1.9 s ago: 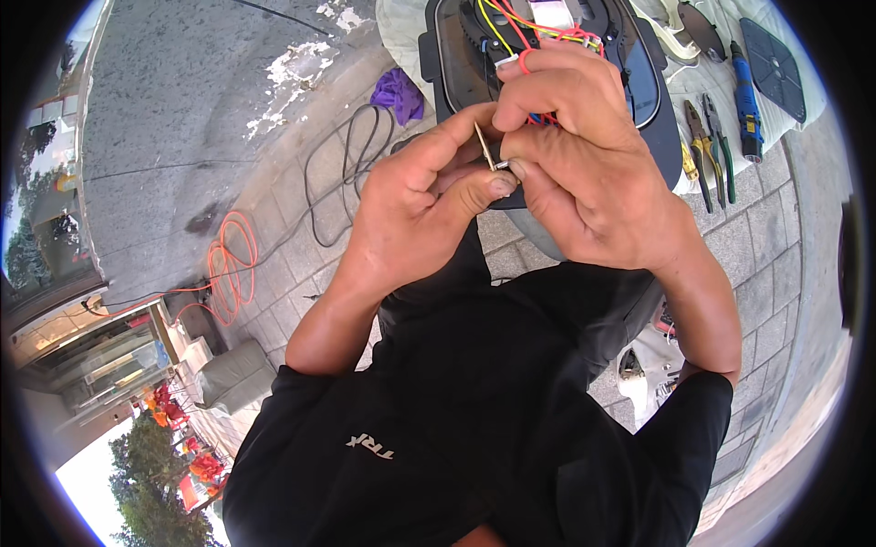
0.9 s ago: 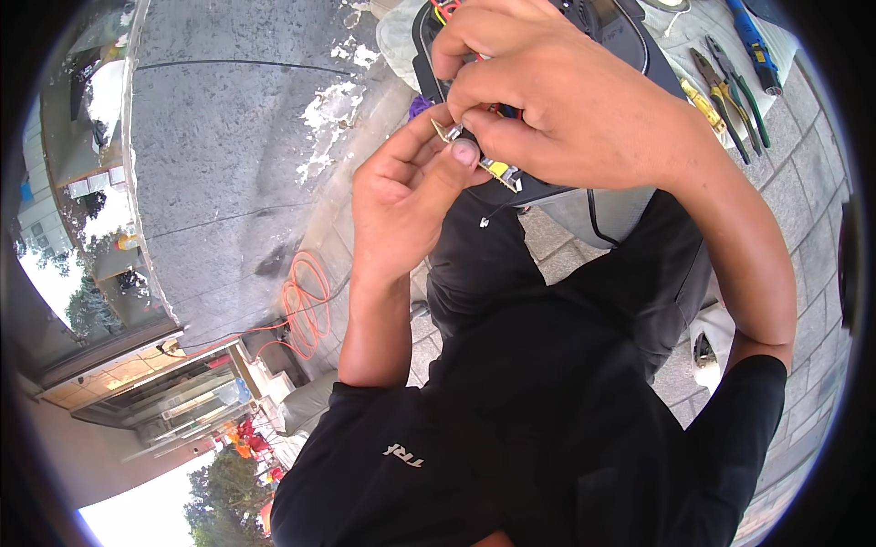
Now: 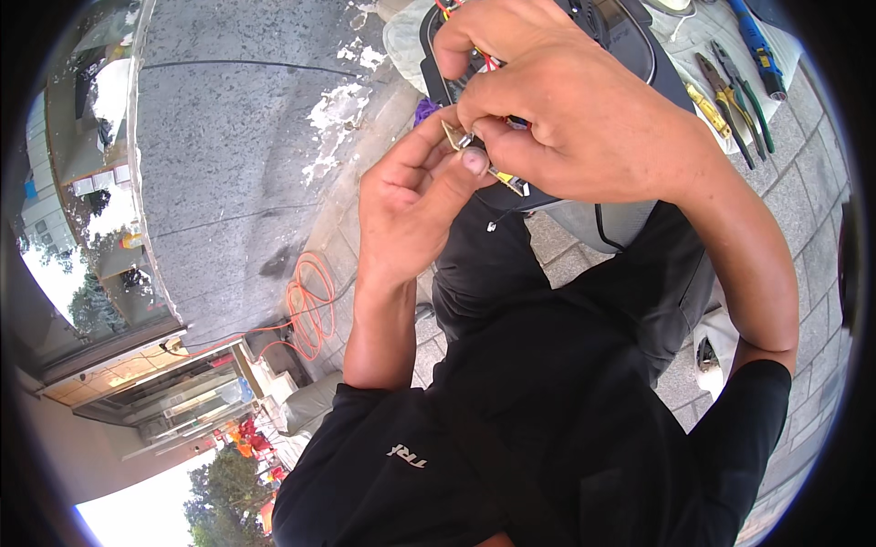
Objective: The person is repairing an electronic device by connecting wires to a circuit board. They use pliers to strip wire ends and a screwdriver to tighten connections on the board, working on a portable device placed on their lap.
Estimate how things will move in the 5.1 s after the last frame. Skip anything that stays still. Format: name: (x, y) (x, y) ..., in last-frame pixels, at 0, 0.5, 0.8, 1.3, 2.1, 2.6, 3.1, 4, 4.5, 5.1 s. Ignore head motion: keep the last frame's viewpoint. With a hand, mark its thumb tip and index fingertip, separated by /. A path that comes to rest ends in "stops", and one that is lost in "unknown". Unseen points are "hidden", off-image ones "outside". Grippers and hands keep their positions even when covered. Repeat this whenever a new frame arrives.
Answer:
small beige circuit board: (456, 141) (457, 146) (458, 145) (458, 146) (459, 145) (464, 145) (462, 141) (465, 140) (474, 149) (533, 174)
red wire with spade connector: (467, 138) (470, 146) (474, 141) (471, 143) (475, 140) (473, 144) (471, 136) (468, 133) (485, 142) (561, 159)
left hand: (477, 151)/(472, 106) (482, 160)/(474, 109) (479, 159)/(472, 112) (481, 157)/(475, 110) (481, 165)/(471, 111) (485, 163)/(476, 110) (481, 162)/(470, 110) (497, 170)/(472, 108) (504, 176)/(468, 109) (547, 191)/(503, 132)
right hand: (508, 139)/(506, 126) (509, 145)/(505, 131) (513, 143)/(503, 129) (510, 141)/(512, 127) (535, 117)/(510, 107) (517, 119)/(493, 110) (522, 129)/(510, 111) (533, 147)/(502, 126) (563, 136)/(530, 112) (572, 119)/(575, 153)

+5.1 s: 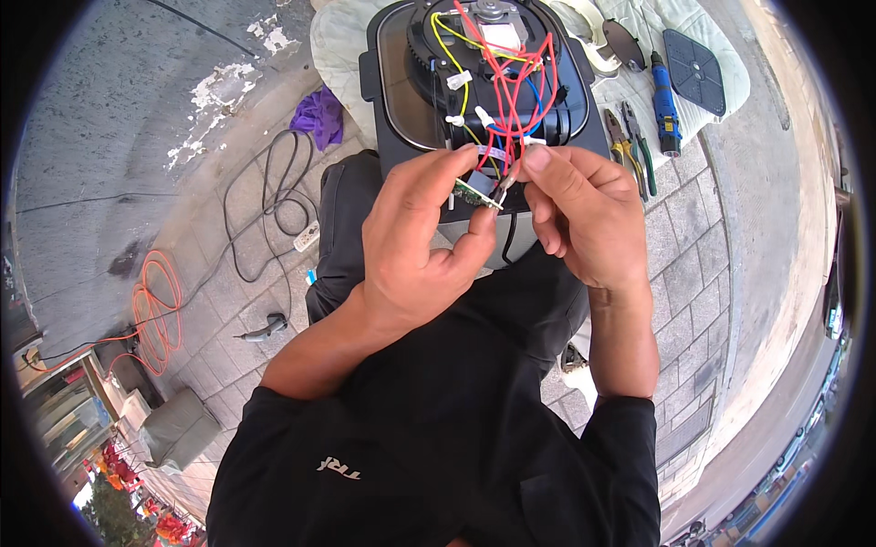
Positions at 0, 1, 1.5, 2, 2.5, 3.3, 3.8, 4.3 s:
small beige circuit board: (478, 191) (481, 195) (472, 193) (440, 180) (432, 175) stops
red wire with spade connector: (508, 182) (508, 190) (499, 189) (480, 181) (477, 174) stops
left hand: (478, 208)/(469, 147) (478, 211)/(471, 147) (475, 209)/(464, 145) (459, 205)/(433, 132) stops
right hand: (532, 150)/(519, 179) (523, 167)/(513, 178) (513, 165)/(507, 182) (503, 162)/(491, 187) (501, 153)/(490, 181) (493, 147)/(486, 182) (491, 152)/(484, 188) (495, 155)/(485, 181)

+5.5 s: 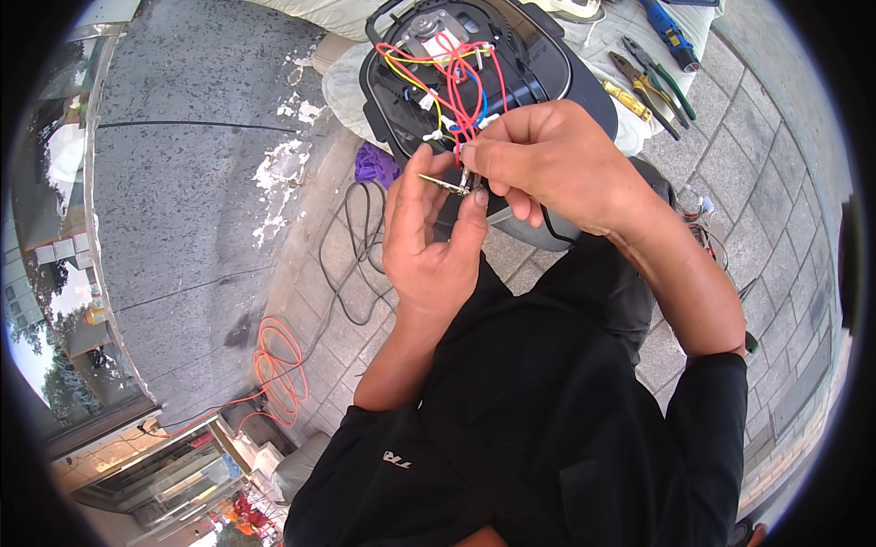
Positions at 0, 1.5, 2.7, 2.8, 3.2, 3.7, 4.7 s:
small beige circuit board: (445, 185) (450, 189) (435, 186) (434, 188) (431, 189) (430, 188) (482, 188)
red wire with spade connector: (467, 175) (473, 183) (448, 174) (448, 175) (446, 183) (444, 188) (491, 168)
left hand: (474, 199)/(424, 147) (477, 203)/(428, 150) (469, 201)/(400, 157) (466, 199)/(399, 159) (457, 204)/(404, 160) (460, 205)/(407, 159) (473, 210)/(421, 170)
right hand: (469, 152)/(482, 179) (475, 160)/(480, 181) (474, 166)/(444, 154) (471, 162)/(449, 156) (474, 167)/(461, 167) (475, 176)/(473, 175) (499, 237)/(505, 194)

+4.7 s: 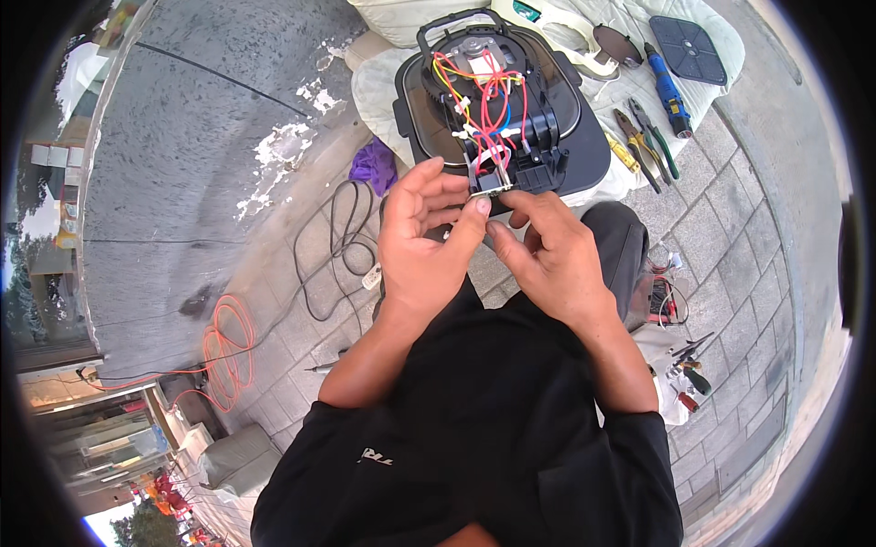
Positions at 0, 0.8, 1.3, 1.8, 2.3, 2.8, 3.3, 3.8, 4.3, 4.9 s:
small beige circuit board: (490, 189) (563, 185) (577, 189) (564, 197) (561, 197) (573, 205) (566, 209) (583, 192) (580, 188) (567, 153)
red wire with spade connector: (502, 174) (577, 152) (594, 158) (578, 157) (577, 160) (590, 170) (585, 172) (594, 152) (591, 150) (582, 122)
left hand: (479, 205)/(441, 162) (483, 217)/(476, 188) (492, 207)/(483, 179) (502, 205)/(497, 173) (516, 235)/(500, 193) (529, 250)/(510, 213) (523, 243)/(508, 213) (469, 187)/(454, 162) (413, 126)/(390, 86) (488, 189)/(485, 165)
right hand: (495, 235)/(507, 199) (577, 175)/(575, 148) (607, 177)/(593, 151) (590, 183)/(583, 153) (587, 187)/(584, 163) (599, 199)/(605, 171) (590, 204)/(596, 174) (601, 184)/(599, 145) (595, 195)/(603, 147) (584, 161)/(586, 124)

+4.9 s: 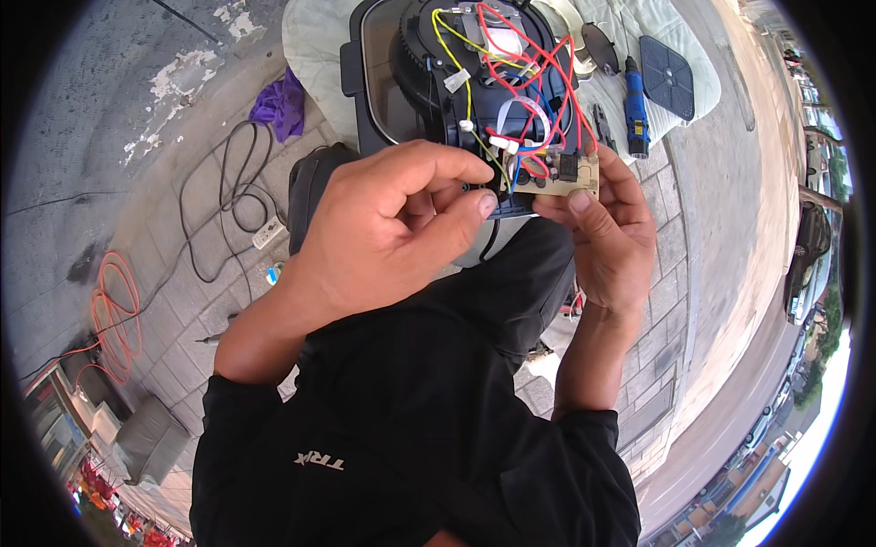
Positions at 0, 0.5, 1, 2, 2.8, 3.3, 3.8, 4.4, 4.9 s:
small beige circuit board: (556, 172) (533, 187) (529, 191) hidden (521, 177) (523, 171) (525, 167) (511, 178) (507, 180)
red wire with spade connector: (591, 150) (576, 167) (567, 167) hidden (560, 154) (566, 150) (564, 145) (555, 154) (556, 154)
left hand: (472, 208)/(475, 175) (495, 249)/(497, 201) (499, 263)/(501, 206) (499, 446)/(589, 375) (485, 457)/(554, 420) (451, 464)/(533, 428) (455, 233)/(453, 166) (470, 211)/(460, 171) (463, 215)/(456, 167)
right hand: (577, 192)/(584, 146) (556, 214)/(562, 162) (560, 227)/(560, 169) (552, 211)/(550, 157) (548, 206)/(550, 149) (565, 203)/(557, 146) (565, 193)/(561, 139) (554, 205)/(548, 150) (550, 207)/(548, 154)

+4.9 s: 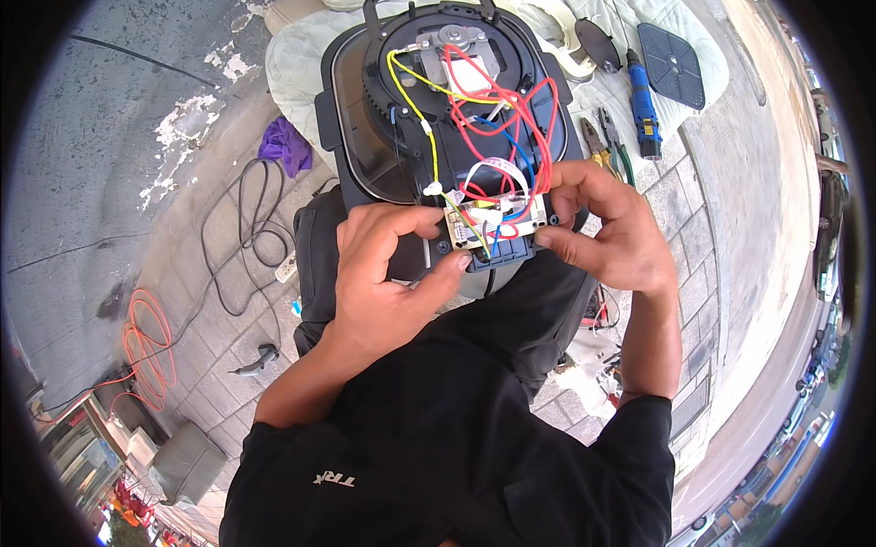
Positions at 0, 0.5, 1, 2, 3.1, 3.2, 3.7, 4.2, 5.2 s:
small beige circuit board: (495, 220) (483, 223) (484, 226) (490, 222) (467, 227) (451, 228) (428, 234) (436, 243) (484, 233)
left hand: (454, 261)/(438, 217) (440, 264)/(421, 215) (439, 269)/(418, 222) (449, 262)/(434, 217) (425, 267)/(402, 219) (412, 266)/(387, 221) (403, 265)/(370, 225) (407, 274)/(371, 237) (440, 274)/(423, 224)
right hand: (546, 240)/(538, 185) (541, 246)/(535, 193) (541, 242)/(535, 192) (540, 243)/(533, 191) (634, 200)/(630, 193) (611, 202)/(607, 197) (579, 143)/(575, 144) (593, 123)/(594, 124) (545, 119)/(545, 116)

